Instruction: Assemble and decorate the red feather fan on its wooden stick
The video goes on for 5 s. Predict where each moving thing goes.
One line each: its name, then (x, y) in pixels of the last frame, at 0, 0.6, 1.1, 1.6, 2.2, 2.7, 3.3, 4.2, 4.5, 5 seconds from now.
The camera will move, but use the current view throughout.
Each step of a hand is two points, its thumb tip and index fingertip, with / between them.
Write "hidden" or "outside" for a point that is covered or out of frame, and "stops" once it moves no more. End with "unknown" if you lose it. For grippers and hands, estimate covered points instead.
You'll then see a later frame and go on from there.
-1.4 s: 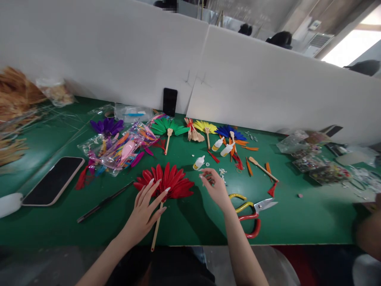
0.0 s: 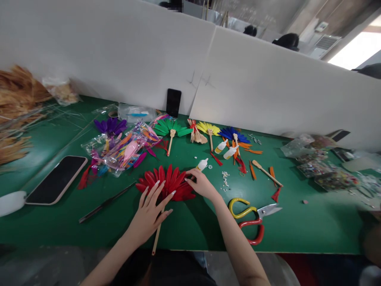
right hand: (187, 180)/(183, 175) (188, 179)/(184, 178) (189, 178)/(185, 178) (190, 177)/(186, 177) (199, 177)/(194, 174) (197, 180)/(193, 177) (195, 179)/(191, 180) (195, 178)/(188, 177) (195, 178)/(189, 180) (196, 180)/(190, 181)

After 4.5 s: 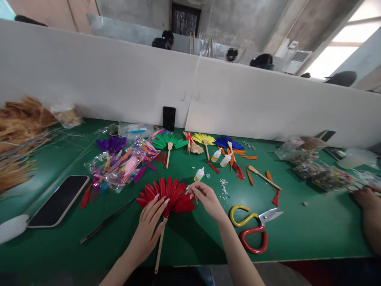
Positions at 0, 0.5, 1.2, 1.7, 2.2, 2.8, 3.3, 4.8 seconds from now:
left hand: (162, 220)/(167, 202) (161, 219)/(167, 203) (162, 219)/(167, 202) (162, 219)/(167, 202) (162, 219)/(168, 202) (164, 221)/(170, 204) (168, 225)/(174, 206) (171, 228)/(175, 207)

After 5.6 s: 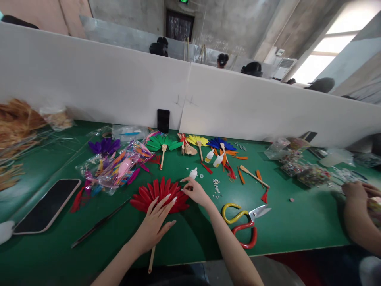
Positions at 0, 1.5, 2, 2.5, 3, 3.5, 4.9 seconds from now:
left hand: (172, 221)/(177, 201) (172, 221)/(176, 200) (172, 222)/(176, 200) (172, 221)/(176, 200) (172, 222)/(176, 201) (163, 213)/(168, 196) (158, 230)/(163, 212)
right hand: (182, 190)/(181, 183) (182, 188)/(180, 183) (182, 188)/(180, 183) (186, 189)/(186, 185) (187, 194)/(186, 187) stops

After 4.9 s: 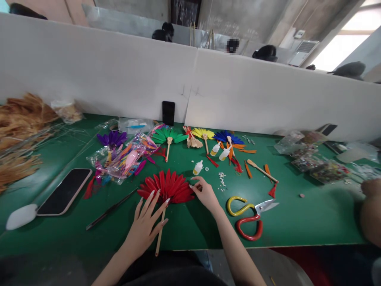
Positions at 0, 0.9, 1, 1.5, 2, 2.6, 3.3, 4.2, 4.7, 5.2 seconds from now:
red feather fan on a wooden stick: (166, 192) (166, 195) (166, 195) (166, 195) (174, 188) (187, 195) (179, 191) (175, 179) (187, 156) (183, 132)
left hand: (163, 218)/(169, 201) (153, 223)/(149, 233) (157, 224)/(152, 233) (164, 221)/(159, 225) (169, 221)/(166, 217) (178, 232)/(176, 232) (172, 225)/(171, 226) (173, 210)/(171, 211) (144, 167)/(150, 179) (153, 132)/(150, 140)
right hand: (191, 186)/(191, 180) (217, 190)/(212, 190) (220, 192)/(215, 194) (222, 200)/(214, 204) (178, 220)/(168, 206) (175, 237)/(166, 221) (177, 220)/(172, 209) (173, 194)/(171, 194) (186, 171)/(182, 170) (179, 142)/(176, 143)

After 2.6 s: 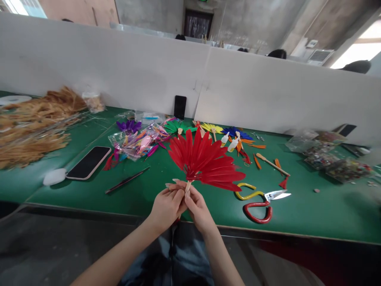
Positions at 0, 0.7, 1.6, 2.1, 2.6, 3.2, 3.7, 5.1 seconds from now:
red feather fan on a wooden stick: (196, 165) (189, 165) (185, 157) (197, 134) (194, 115) (189, 122) (186, 128) (187, 129)
left hand: (187, 196)/(185, 199) (181, 193)/(180, 197) (182, 186)/(179, 187) (159, 138)/(163, 152) (168, 110)/(165, 118) (161, 109)/(161, 119) (166, 114)/(164, 123) (171, 113)/(168, 120)
right hand: (185, 194)/(177, 183) (187, 184)/(182, 177) (183, 164)/(181, 168) (197, 140)/(192, 144) (191, 118)/(188, 122) (188, 125)/(185, 130) (185, 129)/(183, 135) (186, 130)/(185, 137)

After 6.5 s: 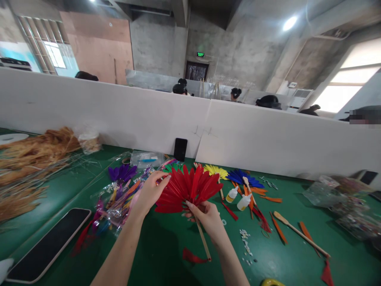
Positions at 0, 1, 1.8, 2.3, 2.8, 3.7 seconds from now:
red feather fan on a wooden stick: (190, 193) (191, 192) (202, 189) (225, 186) (231, 188) (178, 218)
left hand: (169, 176)/(171, 176) (167, 172)/(168, 173) (173, 160)/(166, 160) (183, 152)/(178, 151) (180, 152)/(174, 153) (139, 202)/(132, 210)
right hand: (188, 202)/(186, 205) (190, 201)/(188, 204) (206, 198)/(201, 203) (225, 193)/(220, 199) (229, 196)/(227, 205) (176, 220)/(176, 230)

